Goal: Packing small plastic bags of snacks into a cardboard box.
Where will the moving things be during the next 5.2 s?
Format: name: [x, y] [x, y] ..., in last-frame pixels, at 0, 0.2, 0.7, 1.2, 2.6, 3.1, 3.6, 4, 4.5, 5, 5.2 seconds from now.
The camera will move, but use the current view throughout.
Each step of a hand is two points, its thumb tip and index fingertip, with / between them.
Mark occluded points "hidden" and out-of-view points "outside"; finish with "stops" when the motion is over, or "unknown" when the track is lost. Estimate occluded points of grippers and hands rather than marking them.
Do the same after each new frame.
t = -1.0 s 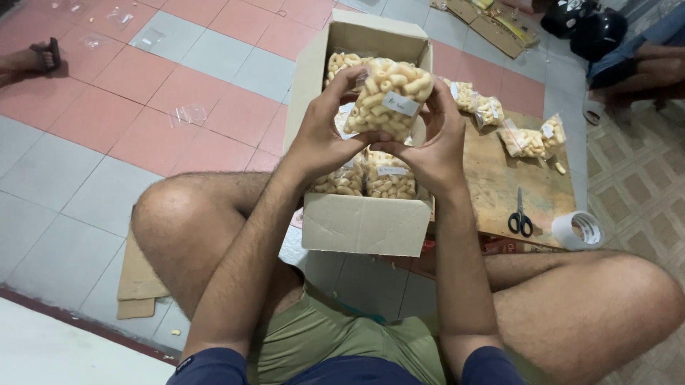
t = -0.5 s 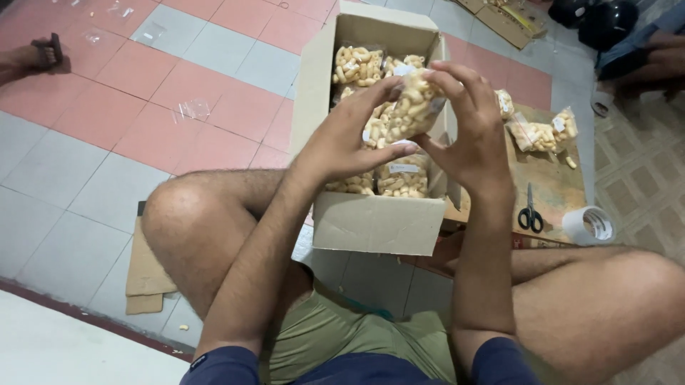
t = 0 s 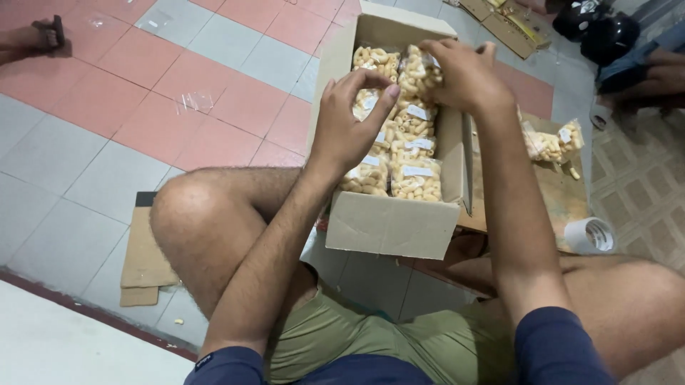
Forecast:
small labeled plastic bag of yellow snacks: [421, 73] [418, 68] [431, 62] stops
small labeled plastic bag of yellow snacks: [542, 145] [542, 145] [542, 145] [551, 144] [424, 87] [416, 70] [451, 62] [461, 56] [446, 64] [443, 71] [443, 71]
left hand: [395, 89]/[391, 92] [395, 90]/[392, 95] [389, 82]/[391, 87] [402, 87]/[401, 88] [409, 107]/[398, 90] [395, 92]/[382, 66] [414, 105]/[401, 62] [408, 102]/[398, 68] [416, 114]/[404, 73] [412, 103]/[409, 77] [411, 101]/[407, 76]
right hand: [427, 100]/[419, 49] [425, 95]/[429, 51] [447, 89]/[450, 50] [521, 152]/[526, 143] [433, 118]/[461, 94] [416, 119]/[437, 81] [438, 107]/[454, 82] [448, 101]/[465, 80] [445, 101]/[455, 87] [441, 102]/[447, 92] [442, 101]/[447, 92]

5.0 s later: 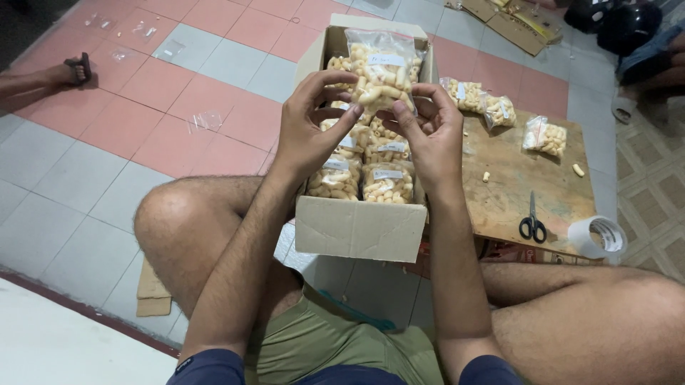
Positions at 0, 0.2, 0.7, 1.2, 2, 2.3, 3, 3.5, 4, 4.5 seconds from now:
small labeled plastic bag of yellow snacks: [382, 73] [381, 72] [381, 84] [385, 81] [356, 89] [349, 86] [356, 88] [347, 87] stops
left hand: [363, 106]/[356, 81] [361, 104]/[354, 80] [373, 121]/[367, 93] [363, 104]/[362, 98] [346, 90]/[341, 66] [348, 89]/[342, 68] [355, 95]/[350, 80] [346, 89]/[343, 77] [336, 81]/[341, 82] [345, 95]/[348, 78]
right hand: [394, 103]/[402, 93] [393, 102]/[401, 94] [404, 96]/[407, 92] [411, 94]/[413, 92] [385, 115]/[393, 103] [367, 127]/[385, 103] [364, 122]/[393, 98] [356, 131]/[394, 88] [352, 138]/[377, 92] [357, 128]/[362, 124]

